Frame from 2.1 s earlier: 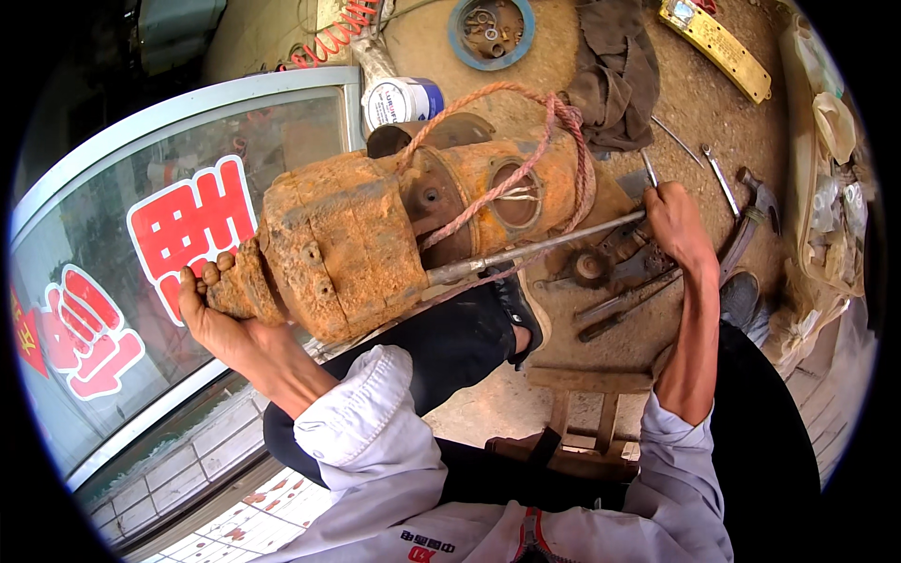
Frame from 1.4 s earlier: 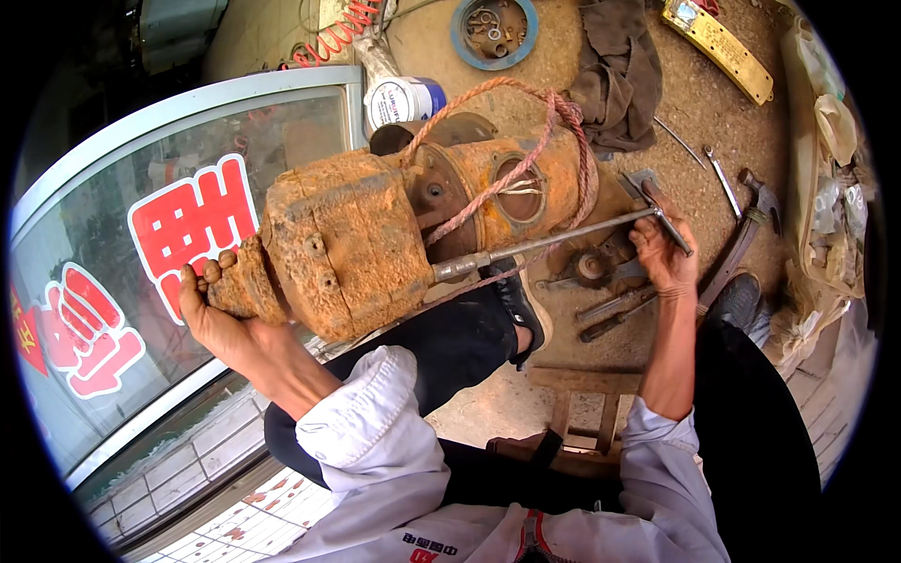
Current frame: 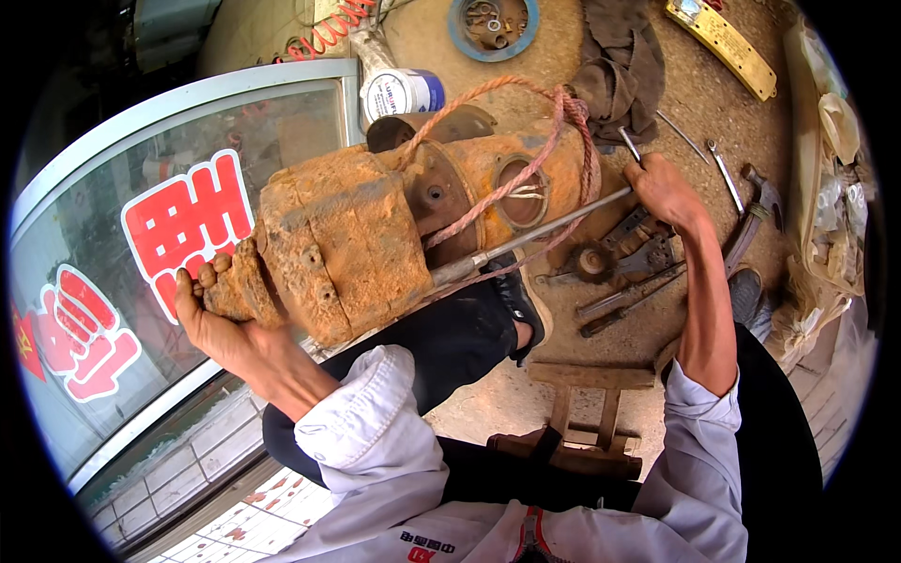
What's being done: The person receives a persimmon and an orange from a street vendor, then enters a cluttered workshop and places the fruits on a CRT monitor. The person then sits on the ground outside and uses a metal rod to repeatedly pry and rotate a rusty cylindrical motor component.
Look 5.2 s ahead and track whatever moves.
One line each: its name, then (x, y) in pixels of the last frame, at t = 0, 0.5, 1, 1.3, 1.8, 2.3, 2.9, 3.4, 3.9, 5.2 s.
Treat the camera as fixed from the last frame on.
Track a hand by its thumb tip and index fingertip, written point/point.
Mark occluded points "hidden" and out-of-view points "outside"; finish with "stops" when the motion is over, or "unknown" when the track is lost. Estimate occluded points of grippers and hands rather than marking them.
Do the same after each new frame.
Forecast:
rusty cylindrical motor with pink rope: (400, 224) (403, 224) (404, 222) (406, 221) (402, 221) (403, 223) (404, 219) (400, 220) (419, 214) (416, 184)
metal T-handle socket wrench: (543, 229) (540, 244) (553, 229) (551, 226) (547, 226) (543, 235) (589, 222) (613, 244) (639, 198) (693, 115)
left hand: (178, 273)/(193, 278) (179, 276)/(197, 283) (179, 272)/(193, 279) (178, 272)/(193, 282) (178, 272)/(193, 278) (178, 274)/(195, 283) (173, 267)/(188, 272) (173, 271)/(189, 277) (161, 264)/(177, 260) (191, 145)/(202, 148)
right hand: (630, 163)/(646, 181) (625, 194)/(634, 198) (681, 237)/(646, 187) (645, 183)/(622, 185) (631, 165)/(632, 187) (623, 183)/(633, 194) (682, 147)/(682, 178) (698, 156)/(694, 186) (720, 158)/(707, 187) (724, 222)/(705, 235)

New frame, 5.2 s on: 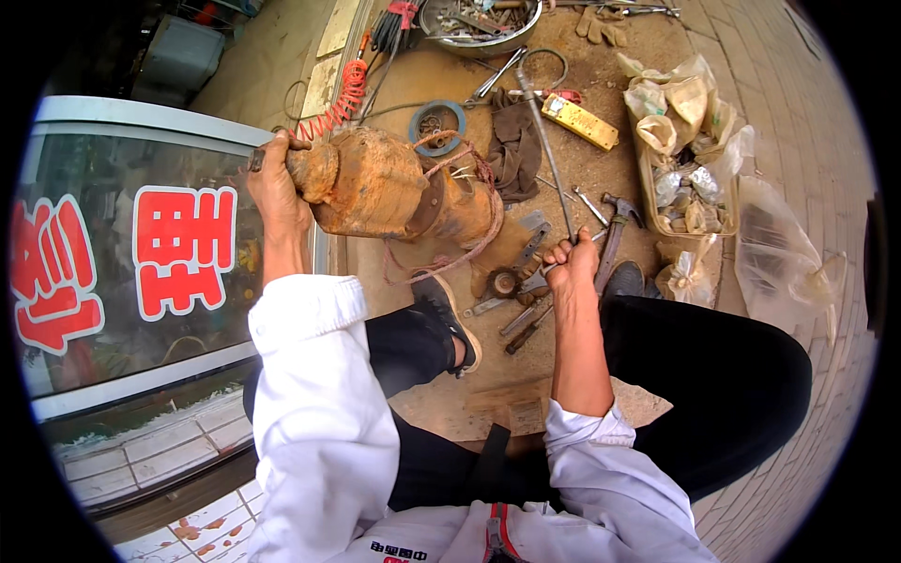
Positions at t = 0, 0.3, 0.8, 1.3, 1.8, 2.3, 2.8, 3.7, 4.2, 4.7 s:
rusty cylindrical motor with pink rope: (397, 190) (393, 197) (417, 183) (461, 147) (461, 138) (458, 136) (445, 139) stops
metal T-handle socket wrench: (550, 166) (544, 165) (533, 179) (551, 183) (573, 172) (563, 222) (528, 219) (502, 215) (496, 213) (488, 212)
left hand: (282, 136)/(287, 141) (278, 129)/(286, 143) (297, 97)/(308, 106) (401, 24)/(405, 33) (367, 9)/(374, 25) (361, 17)/(367, 29) (341, 19)/(342, 30) stops
right hand: (587, 227)/(574, 237) (595, 228)/(584, 240) (597, 226)/(585, 240) (608, 227)/(597, 238) (620, 229)/(606, 237) (606, 229)/(593, 250) (593, 231)/(577, 251) (575, 228)/(557, 246) (565, 226)/(550, 240) (546, 226)/(532, 238)

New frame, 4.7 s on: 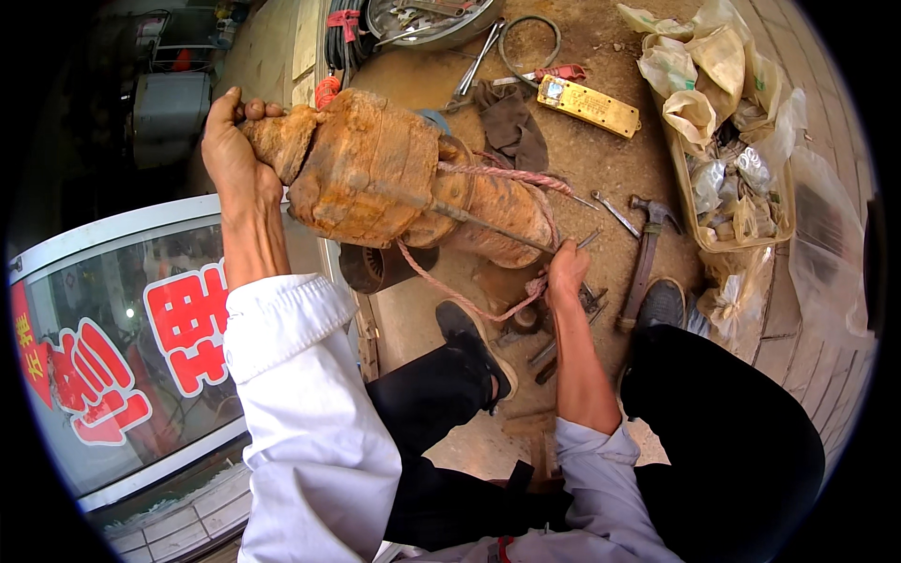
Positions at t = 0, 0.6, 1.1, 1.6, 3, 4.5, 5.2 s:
rusty cylindrical motor with pink rope: (407, 184) (402, 188) (407, 186) (410, 184) (408, 187) (424, 161) (415, 166)
metal T-handle socket wrench: (501, 229) (512, 224) (540, 263) (504, 253) (495, 258) (551, 260) (527, 225)
left hand: (234, 89)/(238, 109) (228, 109)/(237, 120) (228, 107)/(239, 112) (223, 114)/(238, 120) (228, 122)/(237, 126) (226, 105)/(236, 114) (223, 126)/(231, 138)
right hand: (570, 238)/(556, 252) (588, 222)/(576, 240) (601, 249)/(593, 268) (582, 253)/(571, 273) (572, 254)/(560, 273) (636, 233)/(626, 251) (613, 213)/(605, 232)

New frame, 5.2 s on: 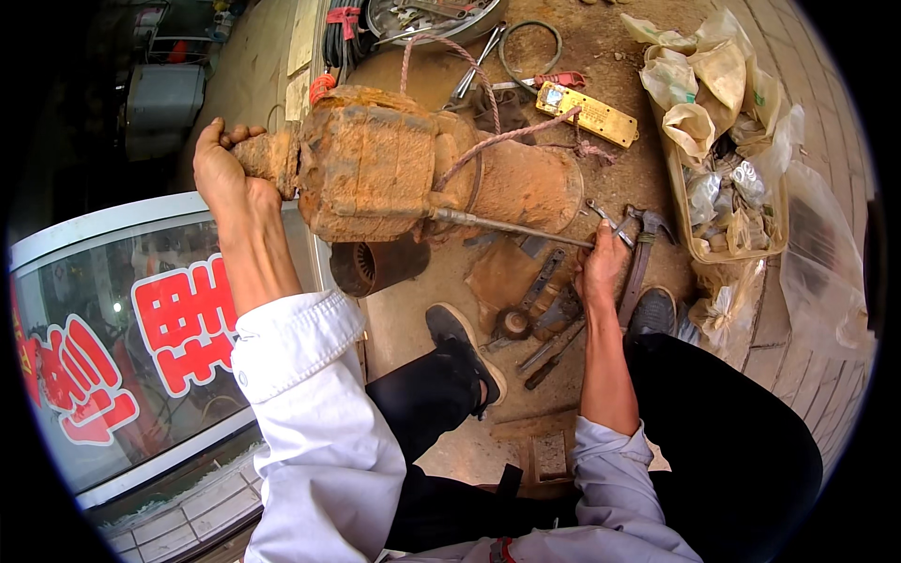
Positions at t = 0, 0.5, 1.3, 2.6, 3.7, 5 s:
rusty cylindrical motor with pink rope: (412, 169) (414, 169) (416, 166) (443, 229) (393, 286) (376, 277)
metal T-handle socket wrench: (521, 231) (518, 225) (527, 230) (593, 236) (533, 241) (485, 270)
left hand: (217, 120)/(225, 133) (216, 120)/(224, 132) (223, 97)/(225, 124) (240, 119)/(241, 175) (196, 272)/(211, 299) (195, 263)/(205, 286)
right hand: (608, 222)/(599, 240) (602, 214)/(590, 232) (581, 228)/(578, 241) (634, 245)/(623, 261) (624, 239)/(611, 262) (577, 241)/(567, 265)

